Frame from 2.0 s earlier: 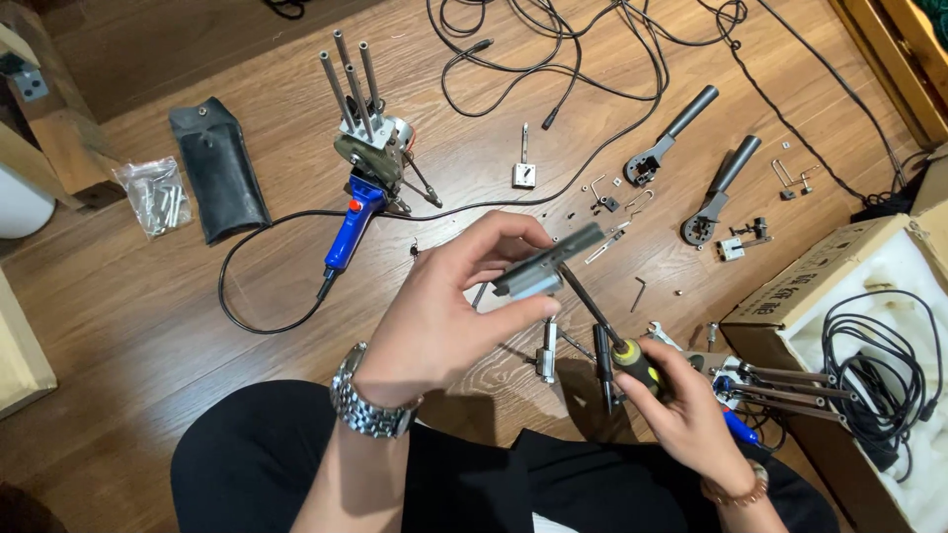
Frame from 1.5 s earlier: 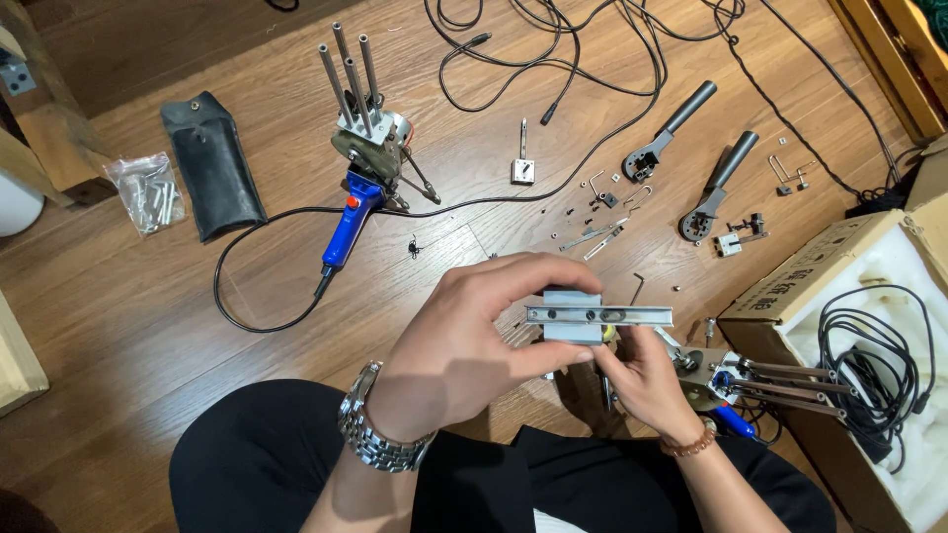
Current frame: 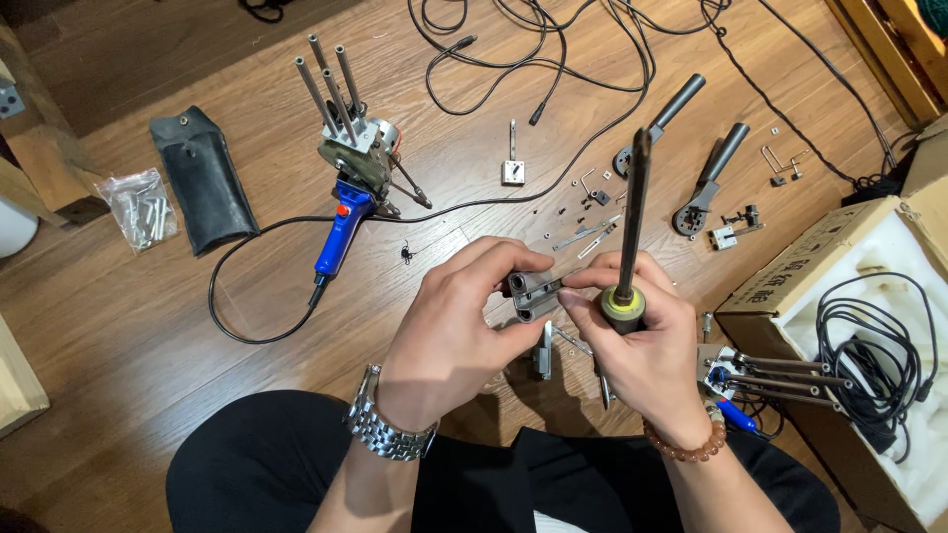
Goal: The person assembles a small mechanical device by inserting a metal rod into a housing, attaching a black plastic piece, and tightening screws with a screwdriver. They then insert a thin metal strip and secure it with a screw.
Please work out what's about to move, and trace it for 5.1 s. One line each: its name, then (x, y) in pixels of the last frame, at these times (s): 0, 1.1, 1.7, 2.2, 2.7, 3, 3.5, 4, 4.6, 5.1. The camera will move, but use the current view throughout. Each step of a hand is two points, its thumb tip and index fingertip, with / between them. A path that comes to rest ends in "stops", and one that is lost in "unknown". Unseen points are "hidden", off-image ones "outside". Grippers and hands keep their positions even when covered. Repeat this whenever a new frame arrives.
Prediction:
grey metal housing block with rail: (535, 293) (534, 286) (518, 279) (484, 262) (484, 262) (494, 266) (515, 271) (519, 275) (507, 270) (503, 235)
large screwdriver with black and yellow handle: (627, 281) (695, 274) (665, 280) (648, 321) (641, 308) (678, 318) (747, 252) (751, 269) (743, 273) (677, 310)
left hand: (539, 318)/(551, 267) (540, 315)/(541, 268) (540, 310)/(540, 255) (505, 287)/(504, 245) (508, 277)/(494, 246) (513, 280)/(502, 246) (526, 295)/(521, 247) (533, 296)/(527, 247) (532, 287)/(516, 246) (530, 251)/(518, 209)
right hand: (562, 296)/(567, 289) (592, 302)/(600, 277) (618, 306)/(617, 269) (683, 368)/(664, 314) (690, 364)/(650, 298) (658, 340)/(607, 279) (571, 269)/(581, 279) (573, 277)/(588, 280) (554, 280)/(584, 277) (578, 285)/(569, 291)

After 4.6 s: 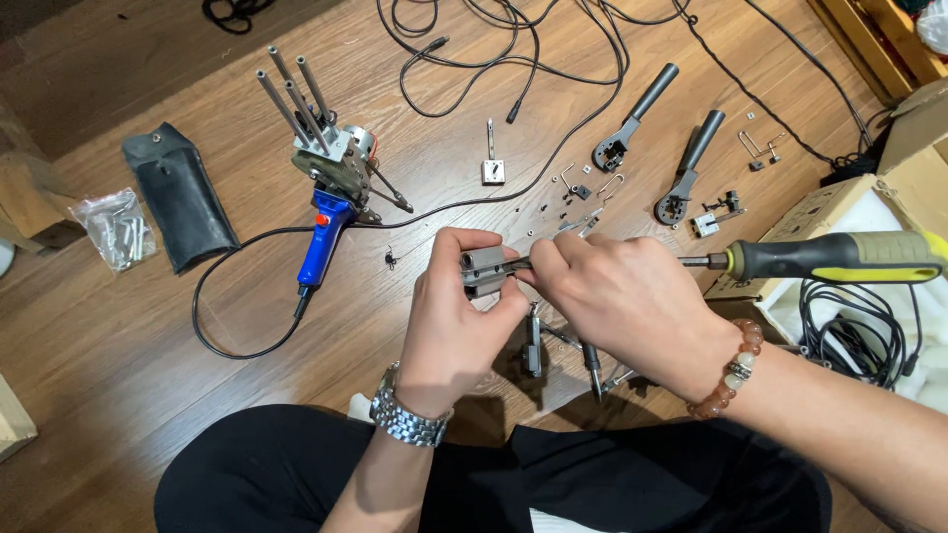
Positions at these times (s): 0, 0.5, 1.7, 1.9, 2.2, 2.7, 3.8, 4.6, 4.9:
grey metal housing block with rail: (486, 271) (478, 236) (476, 217) (481, 217) (481, 216) (486, 213) (485, 206) (471, 248) (474, 260)
large screwdriver with black and yellow handle: (718, 261) (653, 302) (594, 338) (595, 339) (604, 343) (612, 340) (582, 291) (613, 277) (711, 312)
left hand: (511, 287)/(494, 246) (505, 250)/(492, 210) (441, 216)/(475, 210) (452, 220)/(479, 210) (449, 223)/(477, 211) (468, 226)/(482, 208) (475, 222)/(478, 202) (483, 271)/(483, 221) (486, 283)/(479, 223)
right hand: (534, 278)/(564, 273) (553, 282)/(547, 288) (515, 258)/(509, 297) (517, 258)/(536, 306) (523, 258)/(493, 285) (529, 252)/(508, 285) (538, 256)/(510, 249) (582, 238)/(556, 215) (566, 281)/(561, 250)

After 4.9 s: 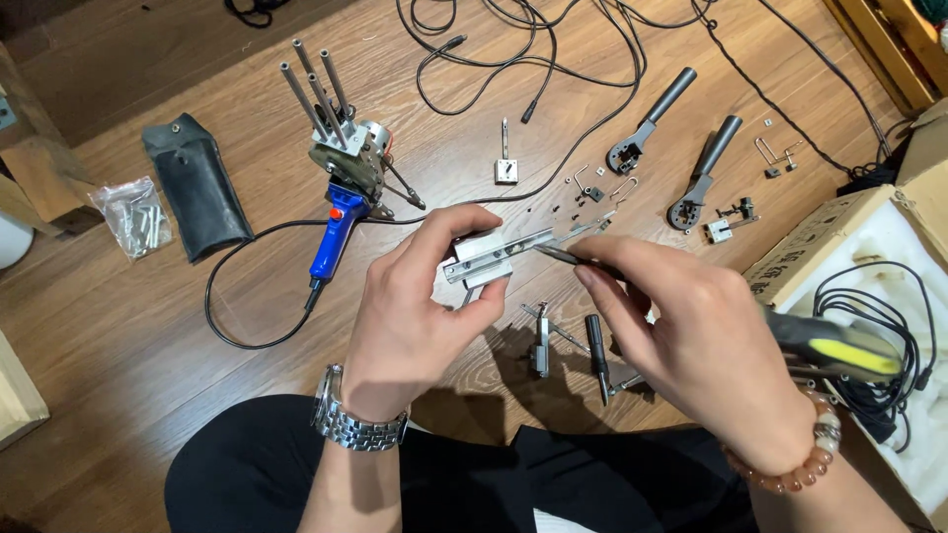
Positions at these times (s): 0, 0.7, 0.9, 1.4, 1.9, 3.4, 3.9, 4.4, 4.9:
grey metal housing block with rail: (487, 259) (492, 268) (491, 268) (502, 270) (478, 210) (495, 216) (486, 213) (470, 222) (490, 236)
large screwdriver with black and yellow handle: (726, 318) (772, 301) (772, 301) (618, 302) (581, 272) (577, 280) (620, 285) (645, 272) (659, 276)
left hand: (499, 282)/(493, 223) (499, 293)/(505, 238) (500, 296)/(502, 240) (504, 304)/(513, 232) (497, 236)/(499, 209) (498, 266)/(479, 178) (481, 252)/(470, 183) (470, 265)/(473, 181) (477, 277)/(491, 194)
right hand: (579, 283)/(575, 251) (587, 292)/(579, 260) (587, 291)/(581, 264) (540, 302)/(536, 304) (507, 263)/(511, 239) (576, 286)/(573, 288) (622, 304)/(623, 288) (640, 285)/(652, 268) (660, 285)/(671, 269)

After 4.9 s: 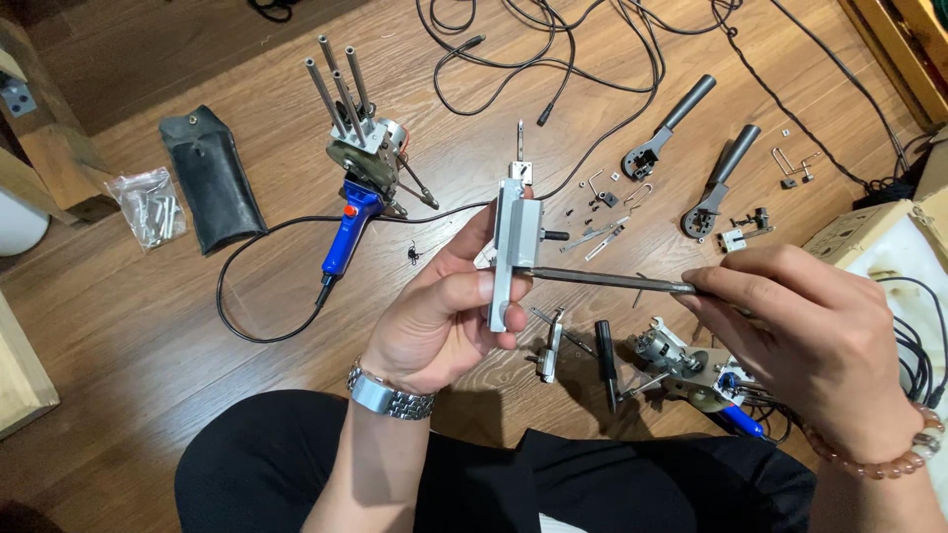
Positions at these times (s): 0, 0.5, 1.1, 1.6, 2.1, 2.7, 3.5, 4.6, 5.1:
grey metal housing block with rail: (514, 241) (600, 291) (610, 310) (626, 300) (620, 292) (637, 302) (558, 261) (468, 236) (473, 239)
large screwdriver with black and yellow handle: (684, 287) (675, 301) hidden hidden hidden hidden (621, 301) (619, 327) (623, 325)
left hand: (501, 282)/(515, 199) (573, 361)/(583, 225) (596, 395)/(609, 254) (607, 360)/(622, 257) (604, 347)/(616, 249) (620, 347)/(632, 256) (551, 274)/(543, 230) (441, 203)/(496, 220) (449, 206)/(499, 223)
right hand: (685, 297)/(697, 282) (674, 315)/(652, 296) (616, 315)/(607, 284) (609, 309)/(601, 278) (596, 319)/(583, 287) (601, 315)/(587, 277) (615, 309)/(593, 275) (644, 376)/(627, 319) (649, 373)/(631, 321)

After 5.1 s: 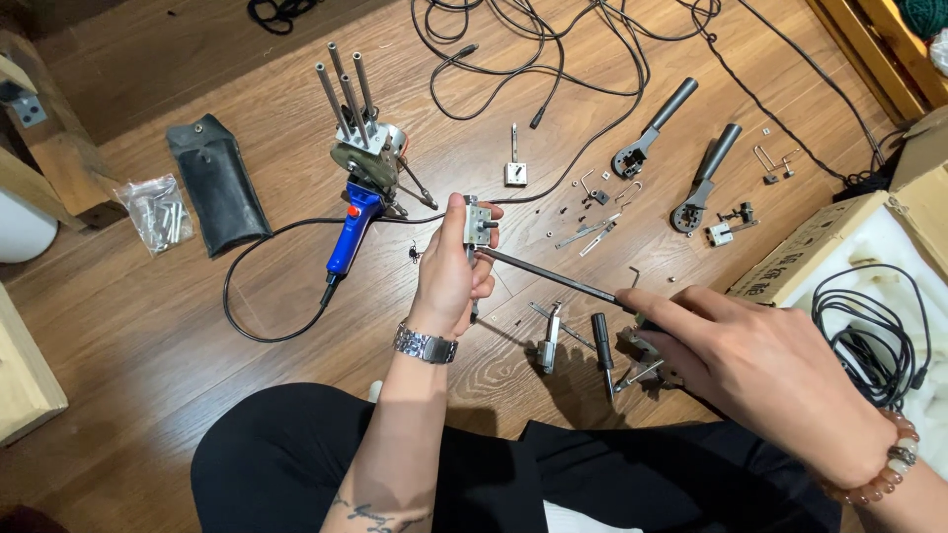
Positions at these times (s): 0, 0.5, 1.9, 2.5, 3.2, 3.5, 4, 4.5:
grey metal housing block with rail: (476, 228) (482, 231) (484, 233) (490, 239) (475, 240) (499, 237) (499, 235) (491, 228)
large screwdriver with black and yellow handle: (619, 301) (626, 294) (623, 297) (629, 303) (536, 351) (504, 344) stops
left hand: (453, 196)/(500, 213) (461, 200)/(506, 218) (468, 207)/(503, 225) (473, 210)/(508, 231) (497, 217)/(485, 218) (492, 216)/(490, 217) (487, 223)/(491, 216) (481, 216)/(486, 209)
right hand: (644, 344)/(626, 297) (679, 329)/(631, 287) (654, 333)/(621, 291) (643, 337)/(612, 291) (535, 348)/(542, 341) (488, 353)/(507, 353) (493, 351)/(518, 348) (521, 323)/(518, 329)

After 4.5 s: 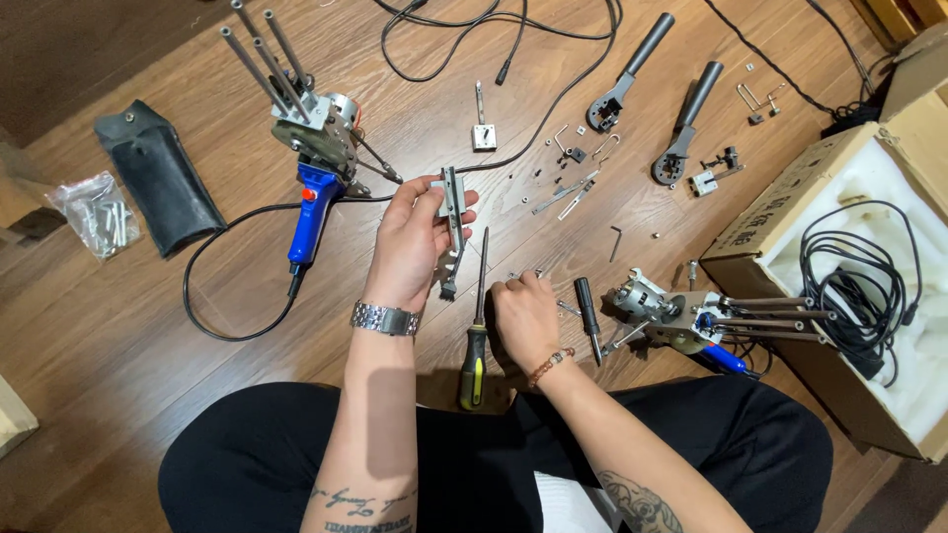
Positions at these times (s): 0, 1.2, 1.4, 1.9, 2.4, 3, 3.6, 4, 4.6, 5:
grey metal housing block with rail: (452, 203) (446, 196) (446, 196) (447, 196) (448, 195) (458, 193) (462, 194) (473, 206) (491, 234) (494, 239)
silver metal shaft with cylindrical block: (532, 308) (532, 308) (532, 308) (535, 309) (561, 303) stops
thin metal pin: hidden hidden hidden hidden hidden hidden (480, 257) (508, 220) (508, 220) (508, 228)
left hand: (438, 190)/(444, 181) (430, 187)/(436, 179) (430, 186)/(436, 178) (433, 187)/(440, 179) (433, 187)/(440, 178) (438, 182)/(452, 175) (443, 182)/(463, 179) (464, 184)/(478, 197) (489, 207)/(494, 219) (495, 217)/(498, 227)
right hand: (500, 297)/(498, 304) (568, 288)/(562, 282) (562, 290)/(556, 284) (515, 333)/(538, 324) (546, 326)/(561, 330) (474, 302)/(475, 295) (471, 304)/(475, 301) (509, 234)/(508, 202) (515, 220)/(513, 211) (517, 230)/(514, 222)

